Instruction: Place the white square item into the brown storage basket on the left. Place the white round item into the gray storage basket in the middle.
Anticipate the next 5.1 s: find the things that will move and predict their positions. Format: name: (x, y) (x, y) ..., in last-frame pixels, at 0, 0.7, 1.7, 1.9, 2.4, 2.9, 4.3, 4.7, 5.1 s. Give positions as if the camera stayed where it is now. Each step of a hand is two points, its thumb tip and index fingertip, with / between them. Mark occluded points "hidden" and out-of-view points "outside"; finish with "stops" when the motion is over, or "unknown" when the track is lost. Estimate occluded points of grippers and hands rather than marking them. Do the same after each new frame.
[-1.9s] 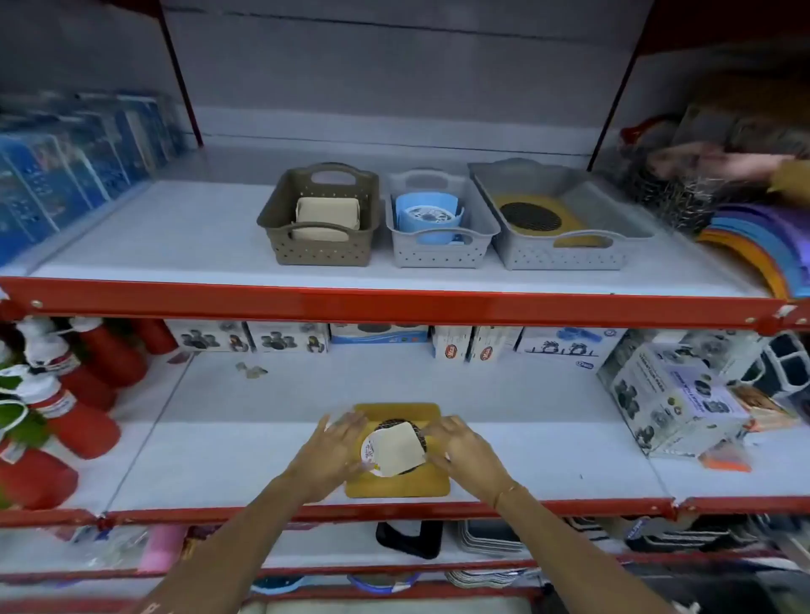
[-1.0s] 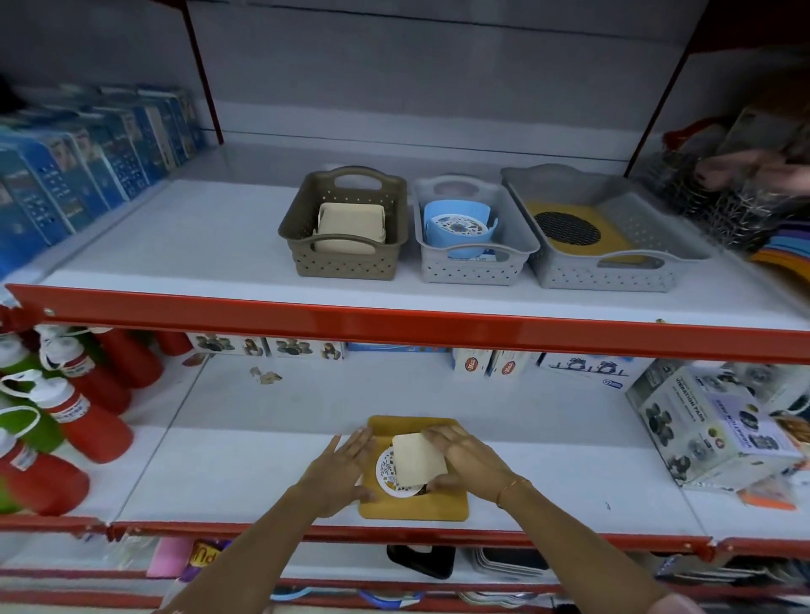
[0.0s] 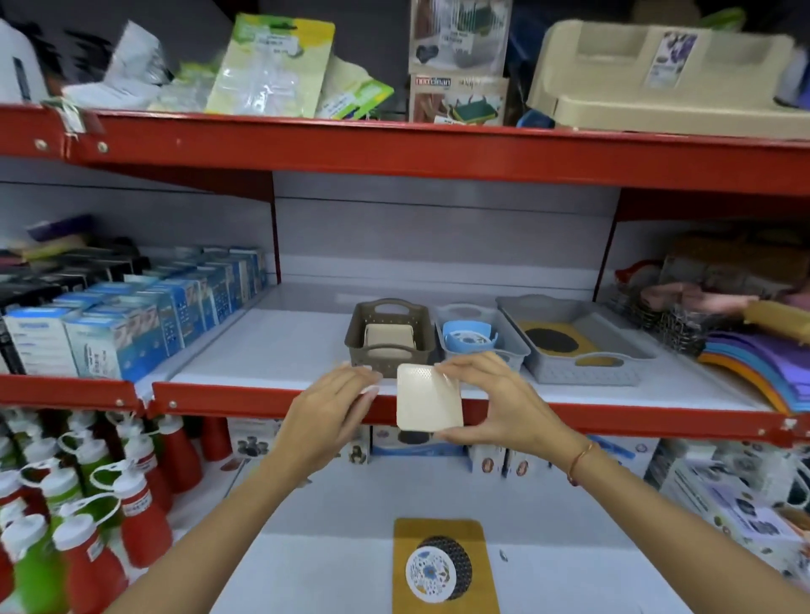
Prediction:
cream square coaster: (429, 398) (396, 327) (388, 335) stops
white round patterned coaster: (430, 573) (430, 573) (430, 573) (430, 573) (430, 573) (430, 568) (481, 379) (486, 317) (472, 330)
left hand: (373, 388)/(378, 376) (377, 342)/(362, 310) (379, 334)/(372, 305) (394, 388)/(399, 360) (405, 551)/(395, 536) (402, 582)/(388, 579) (423, 387)/(430, 366) (451, 338)/(436, 328) (459, 347)/(443, 343)
right hand: (437, 430)/(435, 363) (402, 340)/(406, 315) (413, 321)/(405, 308) (437, 374)/(428, 362) (449, 533)/(450, 515) (427, 594)/(434, 537) (470, 412)/(499, 343) (476, 334)/(497, 290) (461, 336)/(474, 327)

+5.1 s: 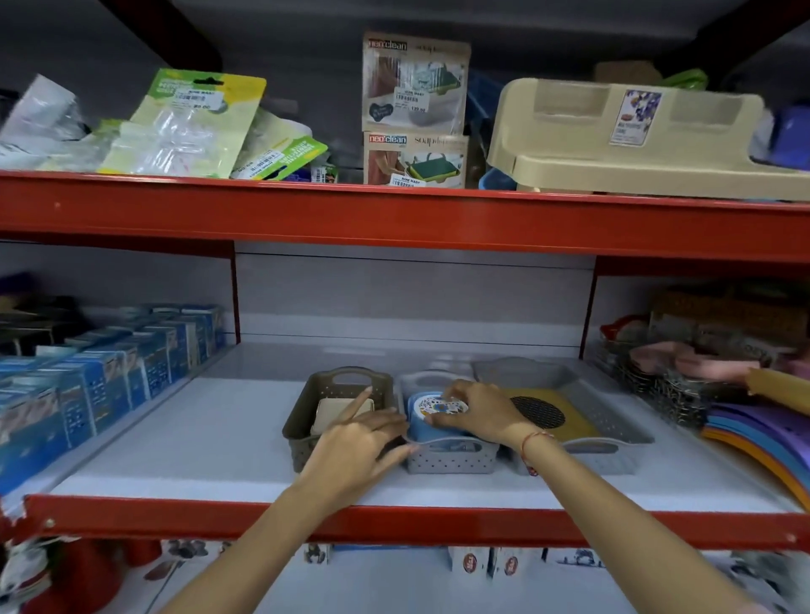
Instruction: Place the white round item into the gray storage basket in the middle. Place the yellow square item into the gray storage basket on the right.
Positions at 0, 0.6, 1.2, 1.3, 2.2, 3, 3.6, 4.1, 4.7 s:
yellow square trivet with black mesh: outside outside outside outside outside outside (495, 538) (550, 395) (535, 404)
left hand: (417, 439)/(403, 428) (414, 429)/(404, 414) (389, 590)/(404, 559) outside/(398, 601) outside outside outside/(452, 550) (570, 425)/(546, 404) (548, 414)/(535, 410)
right hand: (425, 417)/(443, 404) (436, 380)/(440, 394) (452, 551)/(441, 559) (448, 600)/(437, 610) outside outside outside/(569, 541) (621, 426)/(598, 401) (597, 414)/(573, 399)

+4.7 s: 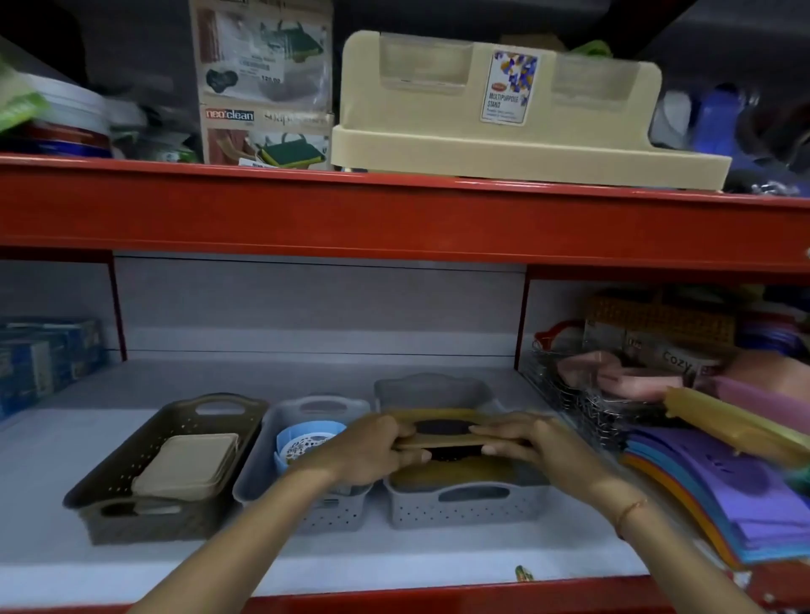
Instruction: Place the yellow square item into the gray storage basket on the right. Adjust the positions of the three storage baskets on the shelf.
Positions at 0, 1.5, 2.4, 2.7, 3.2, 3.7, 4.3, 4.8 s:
cream square coaster: (187, 462) (187, 462) (187, 462) (187, 462) (203, 460) (217, 458) (224, 459) (224, 459)
brown storage basket: (171, 472) (171, 472) (171, 472) (171, 472) (171, 472) (171, 472) (162, 467) (124, 516)
small gray storage basket: (310, 465) (310, 465) (310, 465) (310, 465) (310, 465) (310, 465) (293, 465) (273, 515)
left hand: (431, 451)/(426, 442) (306, 353)/(302, 385) (240, 347)/(238, 375) (175, 368)/(194, 410) (171, 370)/(194, 424) (177, 376)/(181, 431) (200, 484)/(179, 521) (162, 560)/(122, 605)
right hand: (485, 451)/(467, 429) (335, 398)/(319, 409) (276, 355)/(295, 368) (211, 385)/(191, 408) (185, 394)/(179, 419) (186, 396)/(188, 413) (261, 465)/(268, 505) (202, 566)/(208, 557)

